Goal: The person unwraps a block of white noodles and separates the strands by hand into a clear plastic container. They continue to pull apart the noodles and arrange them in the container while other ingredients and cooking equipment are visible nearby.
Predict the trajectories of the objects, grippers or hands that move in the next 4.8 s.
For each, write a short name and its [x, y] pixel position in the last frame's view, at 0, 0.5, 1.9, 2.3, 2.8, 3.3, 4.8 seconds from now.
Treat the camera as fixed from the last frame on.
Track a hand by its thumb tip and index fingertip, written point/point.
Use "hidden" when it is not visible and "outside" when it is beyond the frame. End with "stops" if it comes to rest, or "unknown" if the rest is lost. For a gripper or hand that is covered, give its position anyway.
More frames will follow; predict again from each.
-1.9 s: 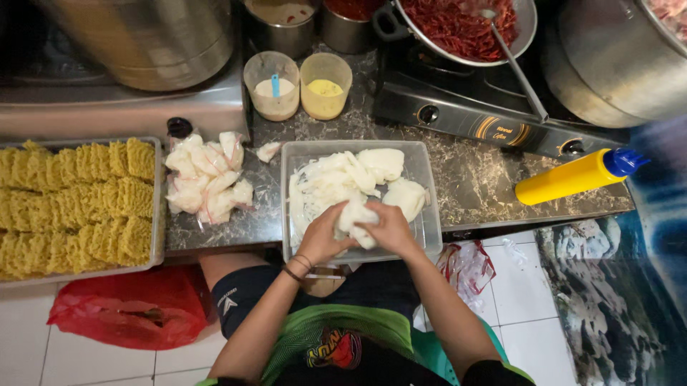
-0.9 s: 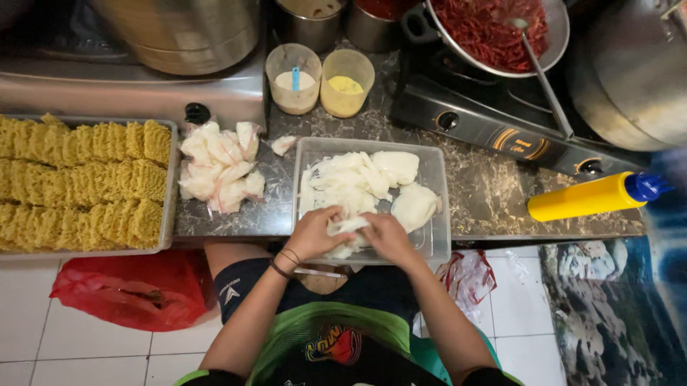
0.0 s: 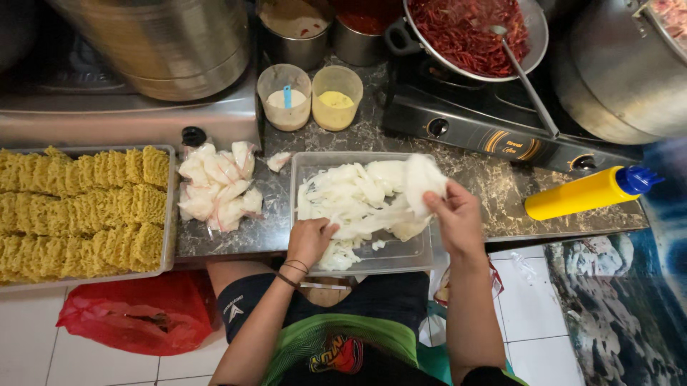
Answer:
block of white noodles: [413, 193] [355, 222] [398, 180] [355, 227] [358, 225] [370, 216] [396, 205]
left hand: [341, 226]/[327, 232] [353, 228]/[348, 228] [330, 241]/[330, 237] [322, 246]/[325, 233] [361, 239]/[346, 214] [335, 229]/[332, 219] [336, 225]/[331, 214]
right hand: [423, 197]/[423, 180] [356, 234]/[358, 221] [386, 195]/[387, 188] [372, 225]/[374, 212] [367, 227]/[371, 222] [397, 212]/[408, 205] [417, 207]/[427, 201]

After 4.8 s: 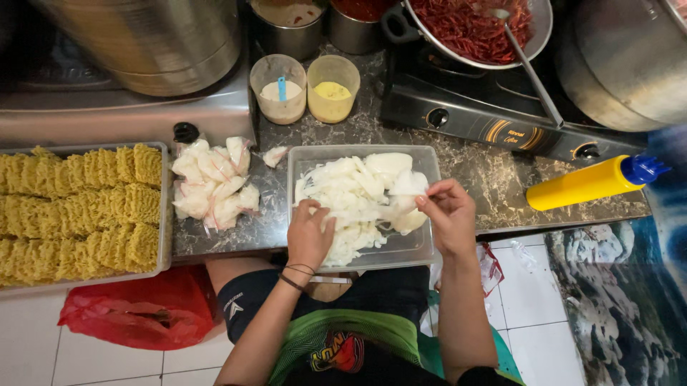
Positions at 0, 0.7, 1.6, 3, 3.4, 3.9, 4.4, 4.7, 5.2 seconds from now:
block of white noodles: [395, 198] [362, 212] [359, 213] [351, 223] [415, 202] [357, 230] [362, 233] [432, 185] [346, 213]
left hand: [334, 221]/[329, 209] [357, 224]/[354, 215] [344, 224]/[347, 210] [337, 228]/[337, 218] [318, 227]/[328, 220] [362, 242]/[358, 227] [343, 233]/[340, 234] [335, 238]/[331, 238] [334, 231]/[325, 222]
right hand: [417, 200]/[428, 193] [368, 219]/[379, 210] [364, 220]/[376, 209] [352, 239]/[353, 231] [414, 214]/[411, 203] [359, 232]/[359, 227] [386, 221]/[384, 218] [426, 197]/[423, 193] [361, 190]/[356, 181]

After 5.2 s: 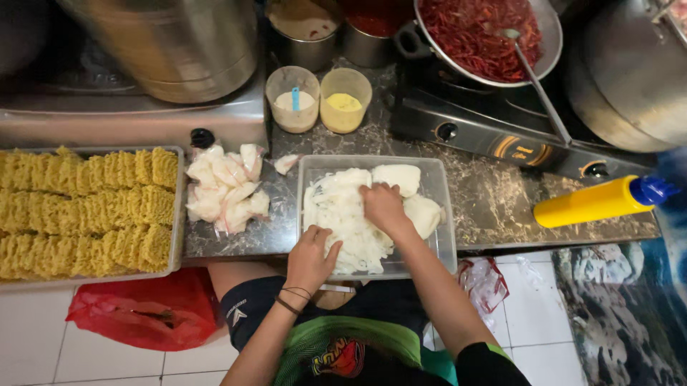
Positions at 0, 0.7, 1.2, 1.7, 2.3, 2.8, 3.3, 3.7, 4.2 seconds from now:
block of white noodles: [352, 225] [362, 223] [357, 229] [374, 224] [362, 235] [349, 227] [352, 236] [355, 244] [364, 218]
left hand: [340, 242]/[331, 233] [368, 239]/[359, 225] [343, 230]/[340, 223] [355, 242]/[346, 221] [345, 253]/[340, 237] [338, 252]/[333, 240] [357, 246]/[353, 239] [343, 238]/[341, 236] [357, 233]/[353, 219]
right hand: [367, 203]/[363, 194] [363, 228]/[374, 209] [370, 226]/[375, 212] [394, 224]/[401, 206] [386, 216]/[383, 196] [354, 197]/[349, 187] [363, 243]/[363, 230] [368, 243]/[364, 236] [366, 227]/[365, 223]

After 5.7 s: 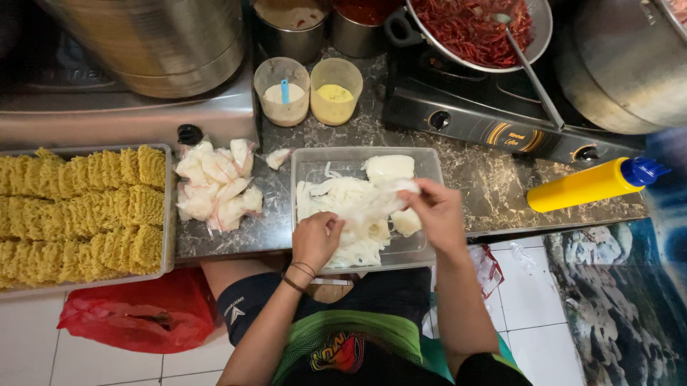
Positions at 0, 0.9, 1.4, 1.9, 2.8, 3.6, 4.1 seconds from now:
block of white noodles: [378, 204] [363, 214] [417, 171] [347, 206] [362, 212] [371, 214] [348, 207]
left hand: [343, 222]/[337, 222] [357, 222]/[355, 214] [337, 235]/[331, 232] [345, 237]/[331, 229] [357, 235]/[353, 217] [336, 229]/[332, 225] [332, 223]/[329, 205]
right hand: [404, 196]/[400, 186] [368, 211]/[366, 206] [418, 165]/[427, 155] [359, 201]/[357, 181] [367, 230]/[362, 222] [405, 207]/[402, 198] [368, 222]/[360, 187]

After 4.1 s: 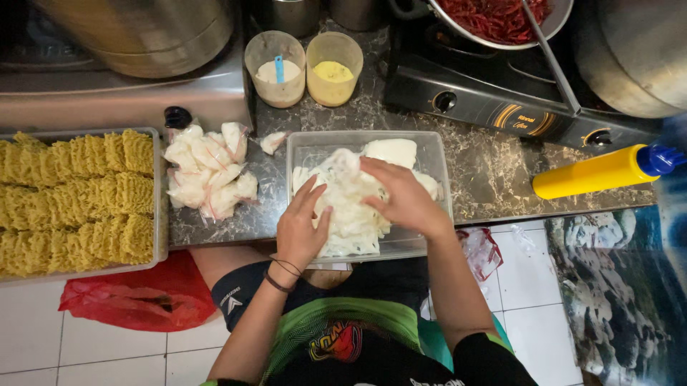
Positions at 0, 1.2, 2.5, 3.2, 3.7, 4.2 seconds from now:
block of white noodles: [346, 193] [328, 227] [345, 232] [355, 211] [407, 183] [352, 199]
pile of loose white noodle strands: [343, 209] [346, 184] stops
left hand: [329, 211]/[326, 191] [310, 226]/[311, 220] [347, 218]/[343, 217] [345, 218]/[337, 215] [329, 217]/[323, 210] [357, 211]/[348, 186]
right hand: [368, 209]/[359, 172] [339, 229]/[338, 229] [353, 227]/[350, 212] [366, 208]/[366, 204] [417, 171]/[421, 165] [359, 203]/[357, 200]

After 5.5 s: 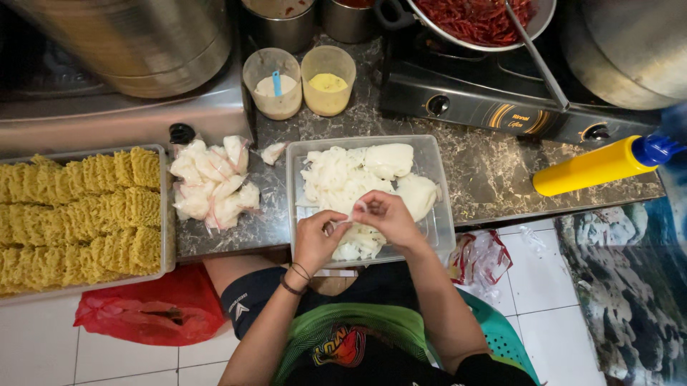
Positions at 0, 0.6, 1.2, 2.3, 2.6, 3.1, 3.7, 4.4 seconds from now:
block of white noodles: [389, 160] [389, 160] [381, 158] [401, 190] [409, 173] [365, 232] [391, 192] [373, 234]
left hand: [349, 225]/[343, 218] [329, 229]/[323, 212] [347, 232]/[340, 220] [382, 213]/[374, 203] [378, 223]/[375, 215] [360, 232]/[354, 217] [368, 240]/[372, 224] [360, 236]/[356, 232]
right hand: [355, 215]/[356, 207] [378, 190]/[367, 178] [389, 168]/[389, 161] [434, 156]/[432, 145] [418, 159]/[417, 144] [377, 229]/[374, 213] [390, 184]/[387, 180] [392, 231]/[386, 223]

